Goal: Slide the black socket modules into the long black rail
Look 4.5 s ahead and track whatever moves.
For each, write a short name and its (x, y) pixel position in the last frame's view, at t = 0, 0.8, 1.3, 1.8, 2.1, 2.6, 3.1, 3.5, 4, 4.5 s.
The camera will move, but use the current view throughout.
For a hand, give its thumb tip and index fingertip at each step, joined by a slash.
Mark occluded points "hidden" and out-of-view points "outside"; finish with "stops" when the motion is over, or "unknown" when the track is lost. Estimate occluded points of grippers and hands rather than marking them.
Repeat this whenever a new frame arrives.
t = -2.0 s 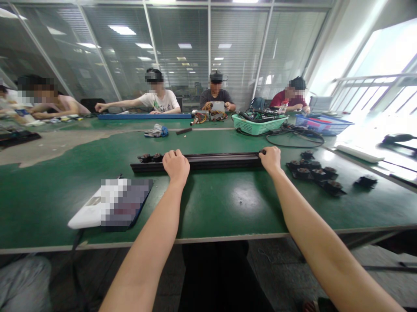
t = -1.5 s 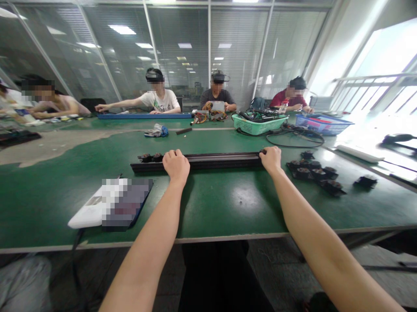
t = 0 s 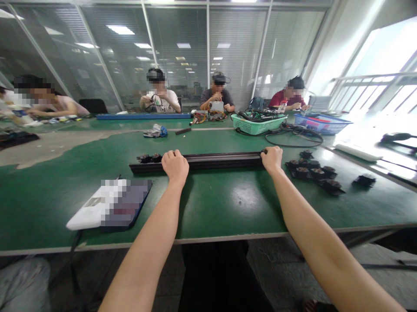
black socket module: (265, 153) (267, 152) (268, 152) (270, 151) (269, 152) (272, 152) (274, 152) (276, 152) stops
right hand: (263, 153)/(261, 153) (265, 152)/(264, 152) (267, 153)/(266, 153) (265, 151)/(266, 151) (267, 153)/(267, 152) (270, 153)/(268, 153) (272, 152)/(271, 152) (272, 153)/(272, 151) (273, 152)/(275, 153) (274, 152)/(275, 153)

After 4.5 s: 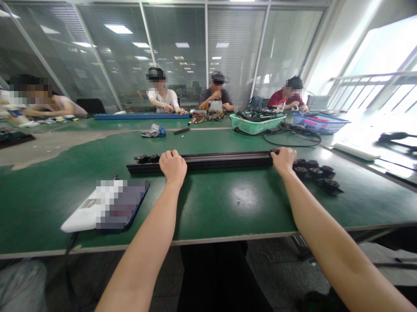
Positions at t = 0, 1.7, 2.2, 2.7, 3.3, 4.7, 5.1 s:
black socket module: (277, 153) hidden (281, 165) stops
left hand: (179, 158)/(178, 154) (179, 158)/(178, 154) (178, 156)/(176, 153) (167, 157)/(169, 155) (166, 158)/(170, 156) (171, 159)/(170, 156) (171, 159)/(170, 156)

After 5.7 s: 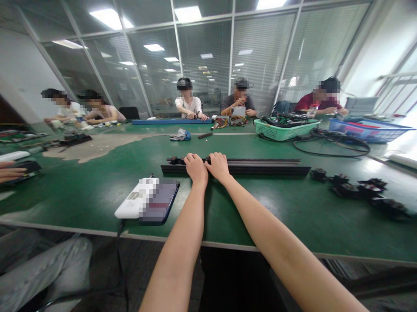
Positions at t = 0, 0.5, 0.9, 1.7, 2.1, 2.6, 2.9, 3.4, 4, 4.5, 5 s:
black socket module: (208, 159) (209, 160) (210, 160) (213, 159) (215, 159) (216, 158) (216, 159) (218, 159) (219, 160) stops
right hand: (207, 161)/(208, 160) (206, 161)/(208, 160) (208, 161)/(210, 160) (211, 161)/(212, 160) (212, 161)/(214, 160) (212, 161)/(214, 158) (212, 162)/(215, 159) (214, 161)/(215, 160) (216, 160)/(218, 160) stops

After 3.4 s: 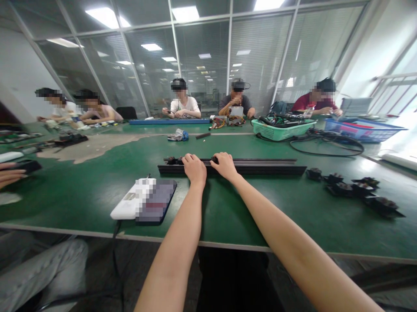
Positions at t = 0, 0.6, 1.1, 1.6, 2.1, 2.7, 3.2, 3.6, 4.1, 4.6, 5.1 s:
black socket module: (215, 159) (217, 160) (218, 160) (219, 159) (221, 160) (222, 160) (224, 160) (225, 159) stops
right hand: (212, 161)/(213, 161) (214, 161)/(215, 160) (215, 160)/(216, 161) (215, 160)/(216, 160) (218, 160)/(219, 160) (220, 161)/(221, 160) (221, 160)/(222, 160) (222, 160)/(223, 159) (223, 160)/(224, 159) stops

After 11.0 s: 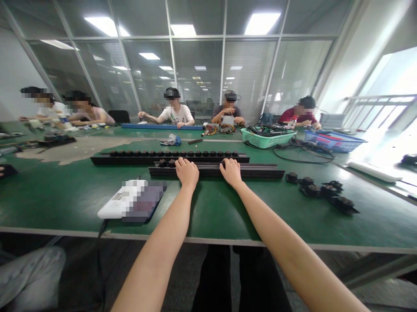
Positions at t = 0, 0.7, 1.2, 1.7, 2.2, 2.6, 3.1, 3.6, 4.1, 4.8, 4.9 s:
black socket module: (224, 165) (226, 164) (227, 165) (228, 164) (228, 163) (230, 163) (231, 163) stops
right hand: (222, 164)/(223, 162) (225, 164)/(226, 164) (225, 164)/(226, 163) (225, 164)/(226, 163) (225, 164)/(227, 162) (225, 164)/(229, 164) (227, 164)/(231, 164) stops

